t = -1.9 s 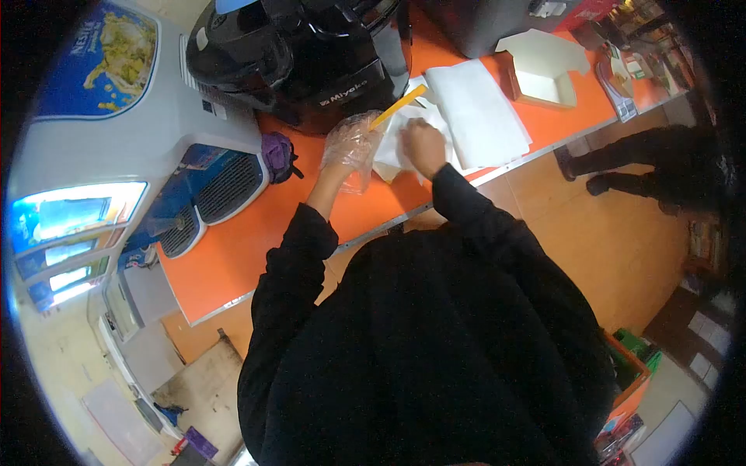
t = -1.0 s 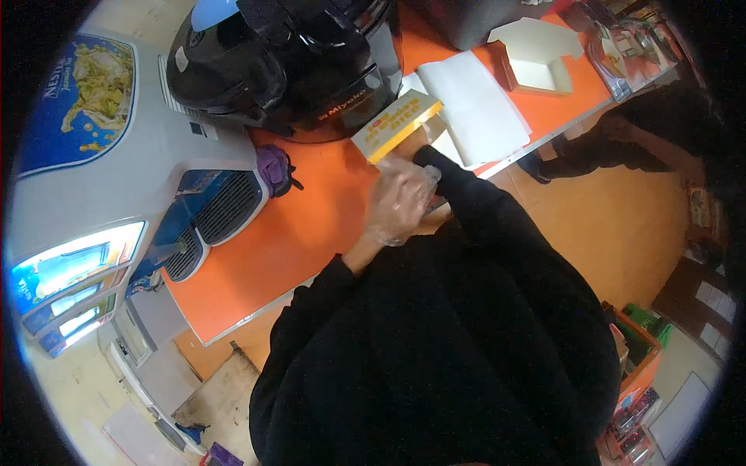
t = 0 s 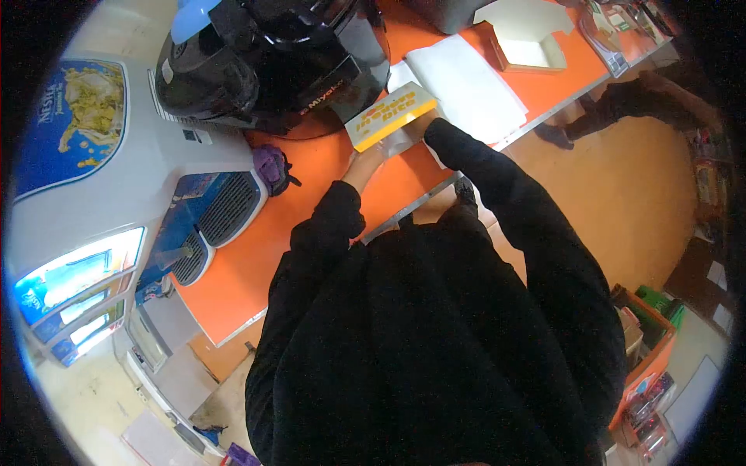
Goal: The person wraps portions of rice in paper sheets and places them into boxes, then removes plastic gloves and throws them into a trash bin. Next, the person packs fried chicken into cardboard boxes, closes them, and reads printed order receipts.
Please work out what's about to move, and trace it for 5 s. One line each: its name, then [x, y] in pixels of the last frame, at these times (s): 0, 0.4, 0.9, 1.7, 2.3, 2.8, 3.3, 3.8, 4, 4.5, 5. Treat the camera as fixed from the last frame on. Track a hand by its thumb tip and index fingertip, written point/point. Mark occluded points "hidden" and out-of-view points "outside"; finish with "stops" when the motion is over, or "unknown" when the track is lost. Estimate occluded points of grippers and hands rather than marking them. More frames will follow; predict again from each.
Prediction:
yellow and green printed takeaway box: [393, 123] [384, 122] [391, 128] [378, 122] [377, 129] [376, 131] [364, 132] [365, 141] [368, 142] [366, 142] [358, 134]
white paper liner sheet: [397, 141] [383, 139] [396, 148] [382, 138] [373, 145] [375, 142] [365, 142] [364, 151] [369, 154] [356, 153] [351, 147]
left hand: [387, 136]/[385, 131] [374, 122]/[374, 121] [387, 143]/[384, 136] [378, 117]/[374, 105] [368, 135]/[371, 132] [357, 144]/[357, 137] [354, 134]/[359, 122] [355, 140]/[348, 138] [354, 150]/[355, 141] [340, 162]/[338, 153] [329, 150]/[320, 134]
right hand: [392, 118]/[390, 107] [397, 140]/[399, 130] [393, 117]/[395, 107] [394, 115]/[393, 107] [378, 144]/[392, 129] [390, 148]/[393, 122] [366, 147]/[384, 139] [374, 166]/[385, 150] [376, 161]/[384, 146] [358, 143]/[374, 133] [364, 135]/[375, 131]

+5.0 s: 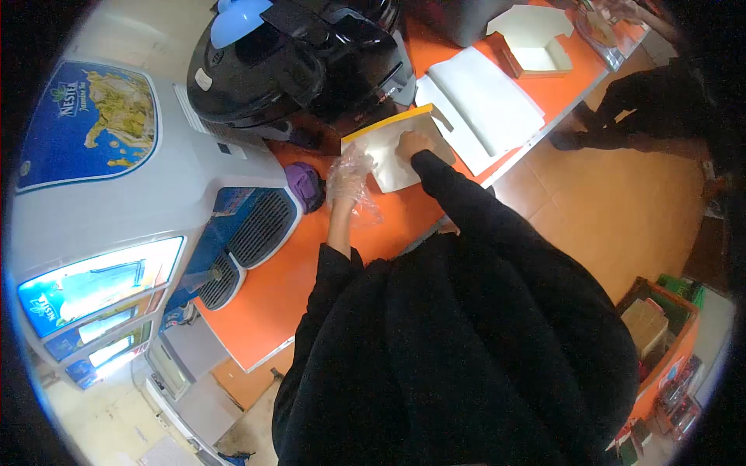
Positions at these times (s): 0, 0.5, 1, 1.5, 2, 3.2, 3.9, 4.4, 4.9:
yellow and green printed takeaway box: [394, 146] [401, 154] stops
white paper liner sheet: [388, 160] [410, 169] [410, 173] [405, 178] hidden [405, 173] [398, 167] [393, 176] [398, 175]
left hand: [370, 161]/[357, 147] [390, 160]/[380, 155] [398, 165]/[394, 158] [397, 160]/[394, 156] [408, 169]/[404, 166] [407, 166]/[404, 163] [387, 159]/[385, 159] [387, 153]/[384, 147] [392, 154]/[390, 147]
right hand: [399, 147]/[408, 143] [407, 152]/[407, 146] [401, 148]/[399, 136] [407, 159]/[405, 146] [404, 167]/[402, 159] [409, 167]/[407, 160] [422, 167]/[422, 162] [402, 158]/[399, 147] [408, 173]/[407, 159]

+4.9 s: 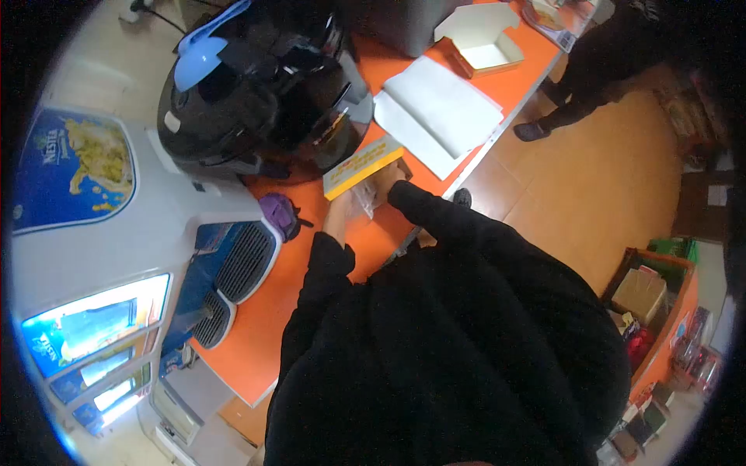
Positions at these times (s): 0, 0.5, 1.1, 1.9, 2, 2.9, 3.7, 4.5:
white wrapping paper sheet: hidden hidden hidden [441, 98] [445, 96] [467, 72] [456, 85] [488, 75]
left hand: [357, 171]/[355, 166] [365, 183]/[365, 175] [374, 194]/[375, 186] [437, 163]/[425, 154] [450, 141]/[430, 132] [452, 101]/[423, 92] [447, 86]/[424, 79] [435, 118]/[418, 110]
right hand: [375, 188]/[374, 174] [371, 179]/[368, 161] [370, 181]/[372, 167] [466, 115]/[477, 108] [463, 113]/[469, 111] [480, 81]/[482, 83] [461, 113]/[446, 96] [506, 44]/[494, 35]

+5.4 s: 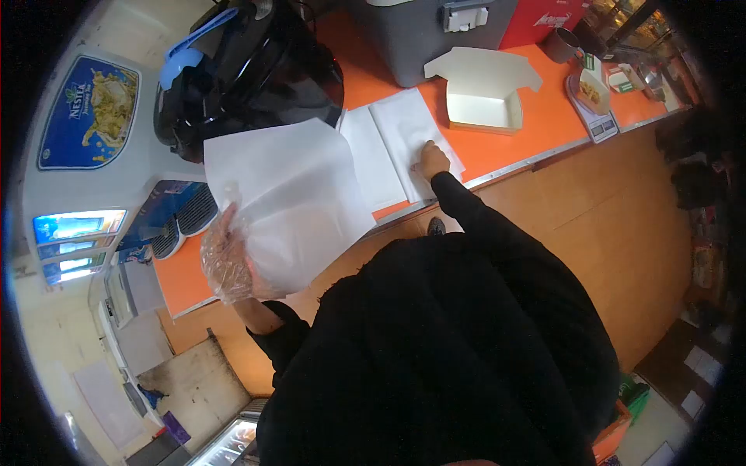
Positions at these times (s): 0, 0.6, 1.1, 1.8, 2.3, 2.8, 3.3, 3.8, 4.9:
white wrapping paper sheet: [291, 200] [278, 242] [271, 249] [272, 256] [287, 253] [275, 261] [311, 216] [381, 158] [405, 155]
left hand: [238, 234]/[231, 208] [220, 255]/[210, 229] [222, 263]/[214, 239] [228, 271]/[220, 249] [239, 265]/[228, 243] [229, 276]/[217, 253] [240, 233]/[225, 204] [348, 164]/[347, 141] [403, 125]/[385, 110]
right hand: [416, 164]/[429, 151] [420, 158]/[441, 143] [426, 149]/[438, 141] [343, 164]/[348, 154] [417, 163]/[430, 157] [369, 159]/[372, 153] [424, 129]/[382, 129] [441, 100]/[432, 111] [392, 110]/[389, 111]

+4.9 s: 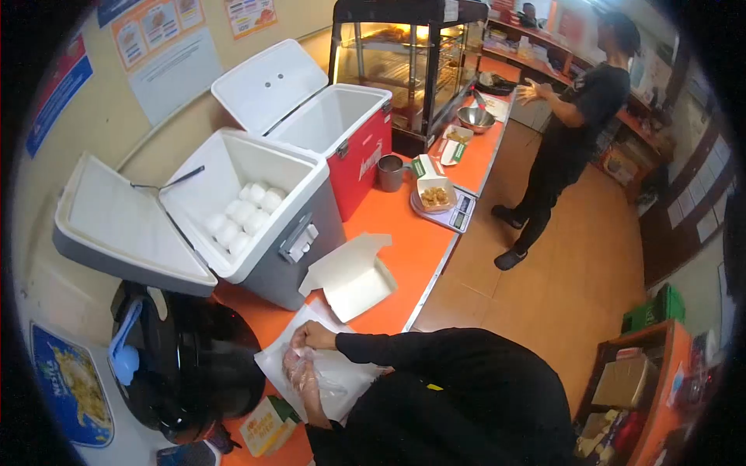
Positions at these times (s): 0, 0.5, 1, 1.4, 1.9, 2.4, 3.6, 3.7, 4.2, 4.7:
white wrapping paper sheet: [326, 373] [315, 371] [313, 362] [307, 362] [301, 365] [302, 363] [309, 360] stops
left hand: [311, 353]/[292, 347] [311, 353]/[282, 350] [305, 358]/[283, 353] [293, 359]/[284, 357] [291, 362]/[285, 361] [290, 360]/[287, 360] [307, 358]/[294, 354] [307, 357]/[294, 354] [308, 359]/[296, 354] [302, 360]/[306, 360]

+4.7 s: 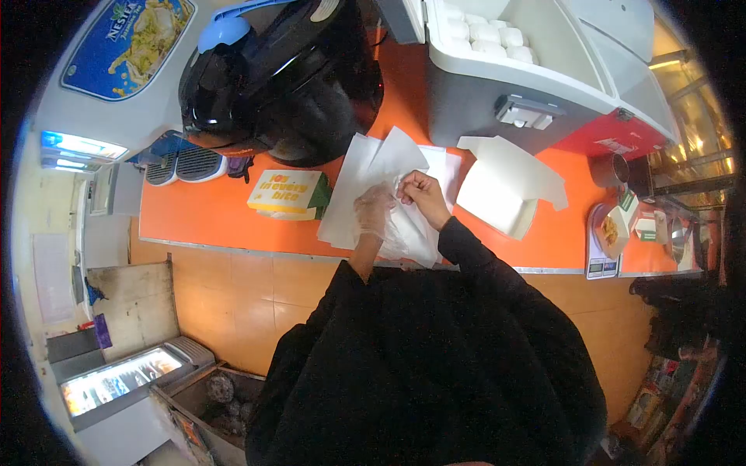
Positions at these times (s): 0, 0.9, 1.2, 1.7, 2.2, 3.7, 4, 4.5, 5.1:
white wrapping paper sheet: [400, 198] [298, 193] [322, 209] [413, 181] [464, 207] [410, 299] [451, 260] [478, 244] [520, 212]
white wrapping paper sheet: hidden [395, 207] [373, 219] stops
left hand: [388, 189]/[390, 191] [224, 209]/[227, 211] [276, 208]/[276, 196] [467, 200]/[468, 187] [408, 188]/[392, 168] [407, 271]/[410, 259] [437, 234]/[435, 228] [469, 222]/[477, 206] [519, 195]/[520, 195]
right hand: [405, 186]/[402, 187] [439, 171]/[438, 167] [449, 181]/[440, 169] [447, 201]/[468, 162] [510, 200]/[498, 194] [480, 264]/[486, 248] [521, 271]/[498, 239] [487, 263]/[500, 240] [540, 247]/[546, 240]

